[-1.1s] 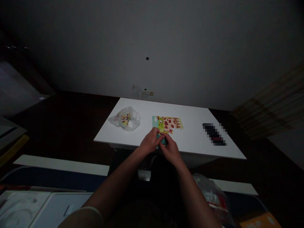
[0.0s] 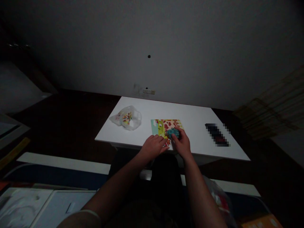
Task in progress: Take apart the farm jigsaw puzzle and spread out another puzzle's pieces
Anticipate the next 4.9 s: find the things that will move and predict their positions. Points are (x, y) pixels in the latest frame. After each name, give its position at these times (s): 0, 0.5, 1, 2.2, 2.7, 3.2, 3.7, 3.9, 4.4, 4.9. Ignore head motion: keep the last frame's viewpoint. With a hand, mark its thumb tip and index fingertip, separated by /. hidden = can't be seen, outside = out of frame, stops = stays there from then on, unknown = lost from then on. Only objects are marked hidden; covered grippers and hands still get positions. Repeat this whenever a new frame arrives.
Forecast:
stack of teal-backed puzzle pieces: (173, 133) (169, 134) (170, 133) (171, 130) (173, 131) (168, 132) (168, 131) (163, 132) stops
left hand: (167, 148)/(167, 142) (166, 137)/(165, 138) (163, 132)/(160, 129) (163, 141)/(162, 132) (163, 150)/(163, 144) (163, 141)/(161, 140) (164, 135)/(163, 135) (163, 134)/(162, 134) (159, 131)/(160, 133) (158, 130)/(159, 135)
right hand: (173, 134)/(174, 128) (170, 137)/(167, 131) (170, 135)/(170, 128) (169, 133)/(174, 126) (172, 133)/(177, 128) (169, 134)/(172, 128) (169, 134)/(170, 127) (166, 135)/(165, 128) (164, 136)/(165, 128) (163, 136)/(164, 131)

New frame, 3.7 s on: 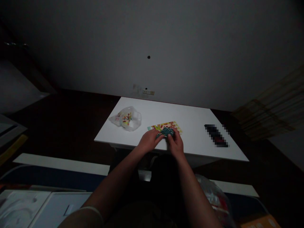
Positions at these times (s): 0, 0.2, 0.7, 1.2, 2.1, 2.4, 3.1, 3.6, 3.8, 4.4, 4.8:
colorful farm jigsaw puzzle: (165, 127) (165, 127) (165, 127) (165, 127) (163, 129) (163, 130) (162, 128) (166, 126) (166, 126) (164, 128) (157, 131)
stack of teal-backed puzzle pieces: (167, 132) (163, 132) (163, 133) (164, 135) (166, 133) (167, 134) (165, 131) (165, 134) (166, 135) (166, 134) (165, 126)
left hand: (163, 136)/(162, 136) (162, 134)/(161, 135) (159, 132)/(160, 134) (157, 131)/(158, 135) (154, 142)/(154, 135) (159, 147)/(157, 137) (160, 143)/(158, 140) (158, 132)/(159, 135) (159, 131)/(163, 135) (160, 143)/(159, 132) (154, 151)/(158, 141)
right hand: (169, 135)/(170, 128) (166, 136)/(165, 129) (164, 137)/(165, 129) (163, 137)/(164, 131) (166, 135)/(168, 130) (167, 135)/(169, 131) (166, 133)/(167, 129) (166, 135)/(167, 130) (166, 136)/(166, 130) (166, 135)/(167, 129) (166, 127)/(167, 124)

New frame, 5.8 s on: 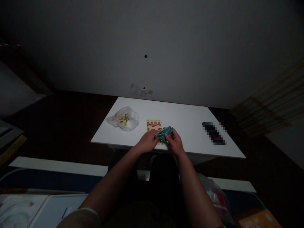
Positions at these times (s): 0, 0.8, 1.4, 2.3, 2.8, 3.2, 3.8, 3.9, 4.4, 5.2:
colorful farm jigsaw puzzle: (154, 127) (152, 133) (152, 134) (147, 134) (147, 134) (147, 134) (147, 134) (147, 134) (147, 134) (154, 137)
stack of teal-backed puzzle pieces: (164, 133) (171, 128) (173, 129) (172, 130) (160, 131) (149, 130) (121, 119) hidden hidden hidden
left hand: (158, 138)/(162, 136) (160, 150)/(160, 138) (160, 151)/(162, 141) (156, 129)/(157, 131) (155, 127)/(155, 132) (140, 125)/(146, 125) (115, 118)/(115, 108) (113, 117)/(114, 107) (114, 119)/(118, 113) (160, 149)/(162, 138)
right hand: (165, 134)/(165, 131) (170, 128)/(172, 128) (172, 130)/(175, 130) (172, 130)/(174, 127) (160, 131)/(161, 129) (148, 132)/(149, 128) (123, 120)/(117, 118) (120, 117)/(115, 116) (143, 131)/(139, 126) (168, 134)/(164, 131)

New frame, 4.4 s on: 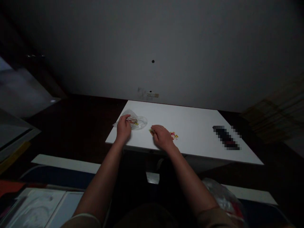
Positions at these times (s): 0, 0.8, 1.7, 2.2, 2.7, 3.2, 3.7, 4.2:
colorful farm jigsaw puzzle: (169, 134) (171, 138) (176, 136) (171, 140) (172, 140) (168, 142) (166, 140) (167, 137)
left hand: (127, 121)/(130, 116) (172, 152)/(173, 140) (166, 138)/(169, 134) (169, 154)/(166, 135) (167, 147)/(166, 136) (166, 152)/(165, 136) (163, 143)/(165, 137) (162, 138)/(166, 135)
right hand: (154, 133)/(150, 128) (179, 136)/(175, 133) (173, 142)/(171, 135) (170, 143)/(165, 137) (168, 149)/(164, 140) (171, 142)/(166, 137) (175, 139)/(171, 138) (175, 139)/(174, 136)

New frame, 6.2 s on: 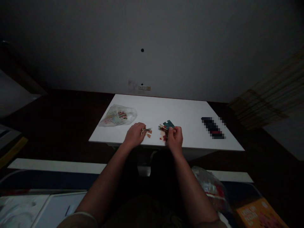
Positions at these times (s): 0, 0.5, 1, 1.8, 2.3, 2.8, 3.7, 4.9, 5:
colorful farm jigsaw puzzle: (148, 132) (147, 133) (164, 132) (150, 134) (150, 136) (148, 136) (134, 138) (165, 118) (157, 115)
stack of teal-backed puzzle pieces: (167, 127) (157, 129) (146, 132) hidden hidden hidden hidden hidden hidden
clear plastic bag of multicolored pieces: (119, 115) (119, 115) (119, 115) (119, 115) (119, 115) (119, 115) (119, 115) (135, 120) (137, 119)
left hand: (146, 131)/(147, 130) (144, 137)/(148, 129) (151, 140)/(142, 117) (153, 142)/(153, 130) (152, 142)/(150, 123) (151, 141)/(145, 120) (128, 138)/(131, 125) (129, 121)/(134, 119) (130, 120)/(135, 118)

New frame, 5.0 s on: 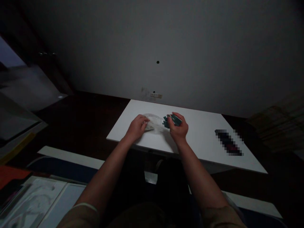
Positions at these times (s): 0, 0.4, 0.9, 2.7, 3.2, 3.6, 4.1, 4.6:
clear plastic bag of multicolored pieces: (151, 123) (146, 121) (143, 119) hidden outside outside hidden hidden
clear plastic bag of green pieces: hidden hidden hidden outside outside outside (160, 121) (161, 118)
left hand: (145, 123)/(149, 122) (142, 124)/(147, 123) (136, 114)/(137, 113) (166, 140)/(165, 136) (165, 140)/(164, 135) (165, 139)/(165, 135) (150, 122)/(154, 123) (159, 109)/(158, 110)
right hand: (169, 119)/(170, 115) (143, 121)/(143, 118) (154, 121)/(152, 120) unknown

